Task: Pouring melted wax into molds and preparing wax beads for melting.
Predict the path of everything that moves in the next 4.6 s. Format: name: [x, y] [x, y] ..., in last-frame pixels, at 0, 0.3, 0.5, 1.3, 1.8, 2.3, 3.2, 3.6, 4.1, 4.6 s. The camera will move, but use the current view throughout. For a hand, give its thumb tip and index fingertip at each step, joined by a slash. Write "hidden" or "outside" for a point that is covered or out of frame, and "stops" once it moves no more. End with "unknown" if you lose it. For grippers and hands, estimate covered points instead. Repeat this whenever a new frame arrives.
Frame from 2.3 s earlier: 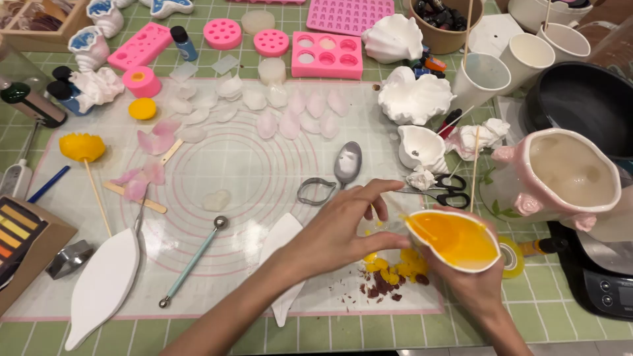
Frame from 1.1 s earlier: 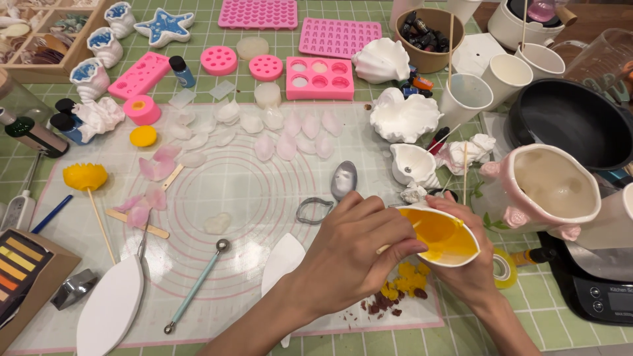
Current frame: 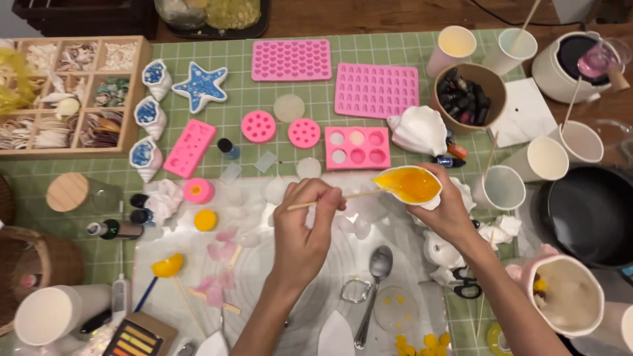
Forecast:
pinched paper cup of yellow wax: [410, 187] [406, 159] [400, 150] [387, 138] [388, 138] [386, 138] [383, 135] [382, 133] [382, 129] [381, 127]
wooden stirring stick: [334, 199] [331, 144] [325, 127] [319, 119] [318, 117] [316, 116] [312, 114] stops
left hand: [335, 191]/[336, 205] [329, 135]/[333, 149] [321, 118]/[326, 134] [315, 109]/[320, 125] [314, 108]/[317, 125] [311, 106]/[316, 121] [308, 105]/[313, 117] [308, 104]/[313, 117] [305, 103]/[312, 114] [303, 101]/[310, 114]
right hand: [407, 205]/[416, 166] [402, 177]/[418, 142] [395, 168]/[412, 135] [385, 156]/[397, 126] [384, 156]/[395, 124] [384, 155]/[394, 125] [380, 153]/[388, 123] [384, 151]/[387, 119] [383, 144]/[386, 117] [380, 140]/[383, 117]

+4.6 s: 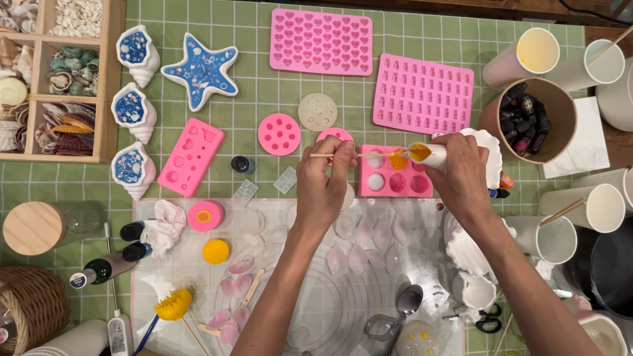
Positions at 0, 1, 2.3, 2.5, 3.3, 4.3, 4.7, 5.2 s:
pinched paper cup of yellow wax: [426, 155] [430, 152] [500, 259] [506, 286] outside outside outside outside
wooden stirring stick: [356, 155] [357, 155] [474, 265] outside outside outside outside outside
left hand: [349, 143]/[353, 156] [348, 143]/[353, 155] [459, 255]/[449, 270] outside outside outside outside outside
right hand: [421, 170]/[433, 144] [424, 171]/[440, 141] [479, 269]/[498, 243] [478, 290]/[505, 273] outside/[541, 334] outside/[529, 343] outside/[537, 349] outside/[542, 352]

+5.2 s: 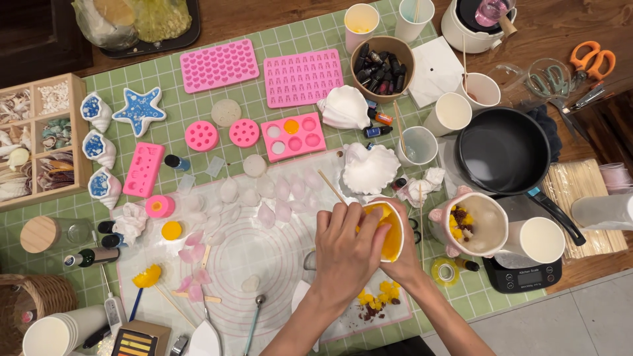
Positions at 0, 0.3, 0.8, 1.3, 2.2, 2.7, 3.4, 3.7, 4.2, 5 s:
pinched paper cup of yellow wax: [386, 232] [387, 233] [391, 232] [391, 233] [388, 228] [387, 227] [429, 281] [422, 280] [434, 201] [451, 70]
wooden stirring stick: [332, 188] [332, 184] [316, 195] [318, 199] [320, 194] [321, 192] [420, 239] [421, 240] [443, 137] [493, 7]
left hand: [386, 227]/[379, 212] [378, 228]/[381, 209] [385, 233]/[381, 211] [376, 237]/[380, 219] [373, 237]/[373, 227] [384, 226]/[379, 223] [346, 231]/[346, 221] [341, 237]/[345, 229] [295, 222]/[301, 212] [275, 151]/[281, 146]
right hand: [358, 245]/[378, 202] [356, 250]/[377, 202] [360, 250]/[379, 204] [359, 250]/[380, 202] [358, 244]/[381, 200] [362, 239]/[381, 202] [408, 287]/[427, 267] [404, 286]/[427, 264] [408, 217]/[449, 180] [436, 82]/[471, 42]

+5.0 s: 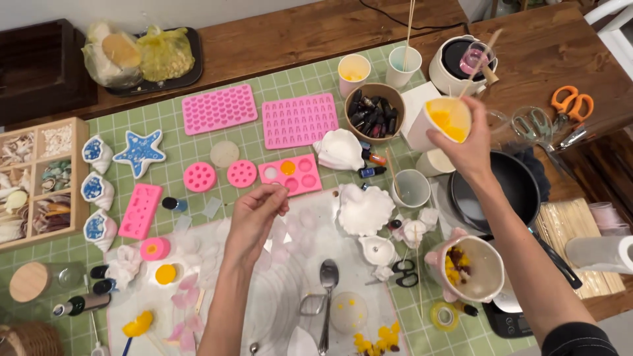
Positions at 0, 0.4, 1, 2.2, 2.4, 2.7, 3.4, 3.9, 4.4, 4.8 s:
pinched paper cup of yellow wax: [443, 122] [408, 147] [411, 150] [405, 152] stops
wooden stirring stick: [477, 69] [407, 97] [430, 117] [413, 121] stops
translucent round mold with yellow dots: [348, 311] [348, 311] [348, 311] [348, 311] [348, 311] [348, 311] [345, 313] [346, 308] [353, 317] [327, 283]
left hand: [280, 194]/[286, 190] [315, 188]/[316, 177] [347, 213]/[358, 205] [380, 270]/[390, 259] [381, 290]/[387, 284] [381, 331]/[380, 336] [346, 344]/[344, 325] [335, 323]/[359, 299] [344, 348]/[370, 301] [331, 312]/[330, 254]
right hand: [429, 132]/[460, 98] [401, 160]/[419, 128] [402, 164]/[423, 132] [371, 287]/[370, 267] [376, 299]/[373, 283] [383, 336]/[376, 327] outside/[379, 353] [383, 342]/[382, 333] [387, 349]/[386, 337] [379, 342]/[386, 332]

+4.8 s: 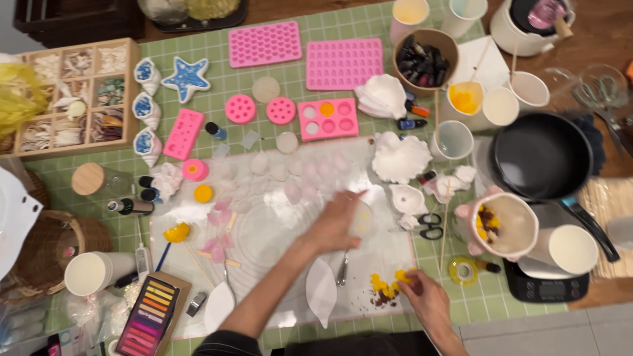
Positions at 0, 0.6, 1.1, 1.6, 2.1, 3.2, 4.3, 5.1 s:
translucent round mold with yellow dots: [358, 218] [265, 129] [262, 122] [253, 99] [245, 114] [251, 127] stops
larger round pink mold: [239, 109] [239, 109] [238, 106] [226, 88] [228, 89] [233, 101] stops
left hand: [359, 243]/[365, 189] [274, 144]/[251, 101] [273, 135]/[246, 93] [267, 114]/[236, 75] [261, 123]/[231, 91] [321, 137]/[319, 86] [338, 154]/[336, 155] [364, 252]/[380, 258]
right hand: [400, 283]/[408, 276] [405, 259]/[408, 256] [401, 251]/[402, 245] [401, 250]/[400, 243] [380, 229]/[380, 224] [377, 208]/[374, 200] [411, 211]/[402, 216] [403, 270]/[398, 251]

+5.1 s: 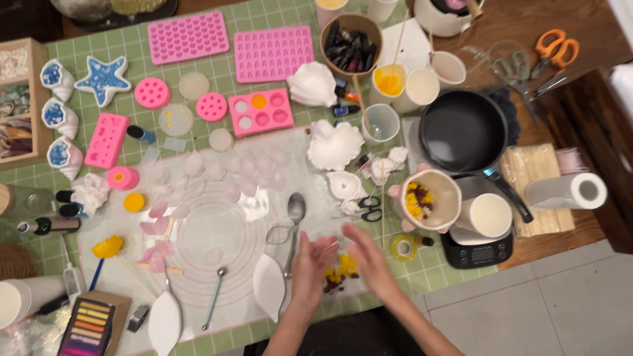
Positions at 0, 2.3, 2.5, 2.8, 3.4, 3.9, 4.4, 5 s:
glass pitcher with wooden handle: outside outside outside [460, 1] outside [484, 99] [376, 233] [341, 246]
right hand: [349, 251]/[344, 233] [466, 44]/[472, 44] [481, 17]/[478, 33] [466, 24]/[460, 35] [509, 6]/[496, 19] [507, 142]/[488, 145] [389, 270]/[382, 263] [350, 275]/[348, 275]

